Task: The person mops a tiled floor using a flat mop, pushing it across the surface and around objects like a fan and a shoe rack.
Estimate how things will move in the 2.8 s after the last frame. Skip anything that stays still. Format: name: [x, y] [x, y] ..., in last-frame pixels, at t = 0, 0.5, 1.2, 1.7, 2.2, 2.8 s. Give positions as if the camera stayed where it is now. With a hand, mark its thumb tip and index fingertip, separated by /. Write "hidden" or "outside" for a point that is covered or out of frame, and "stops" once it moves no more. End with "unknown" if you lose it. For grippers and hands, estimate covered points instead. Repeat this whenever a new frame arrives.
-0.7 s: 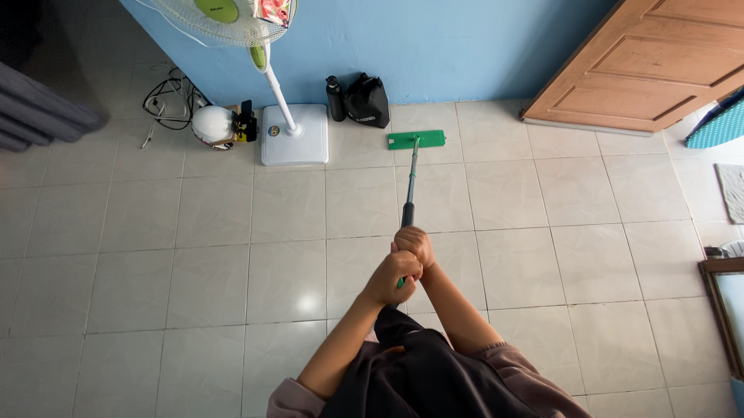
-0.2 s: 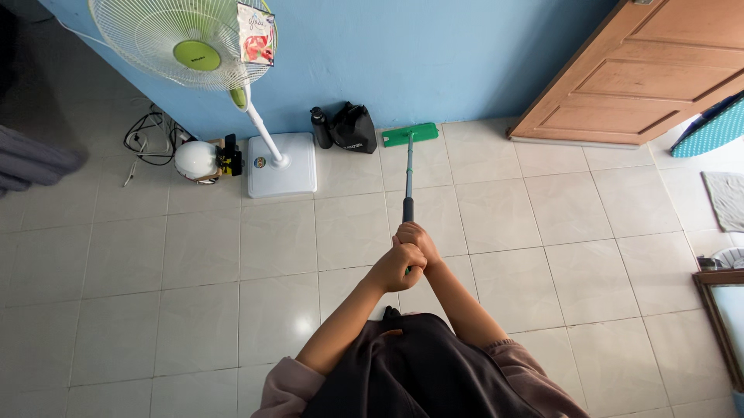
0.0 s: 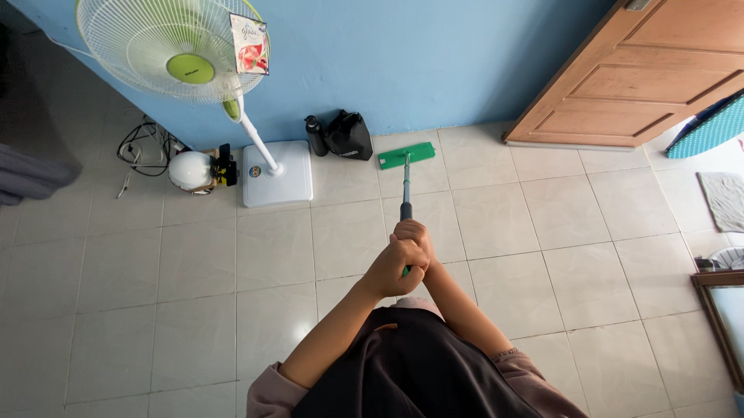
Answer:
green flat mop with metal handle: [407, 192] [399, 169] [365, 144] [371, 148] [335, 214] [248, 309]
left hand: [413, 270]/[412, 277] [392, 249]/[392, 254] [328, 209]/[327, 211] [320, 210]/[319, 210] [279, 284]/[273, 278] [142, 327]/[152, 297]
right hand: [393, 235]/[402, 243] [382, 215]/[390, 223] [334, 188]/[345, 194] [336, 189]/[341, 198] [292, 258]/[297, 262] [229, 293]/[237, 289]

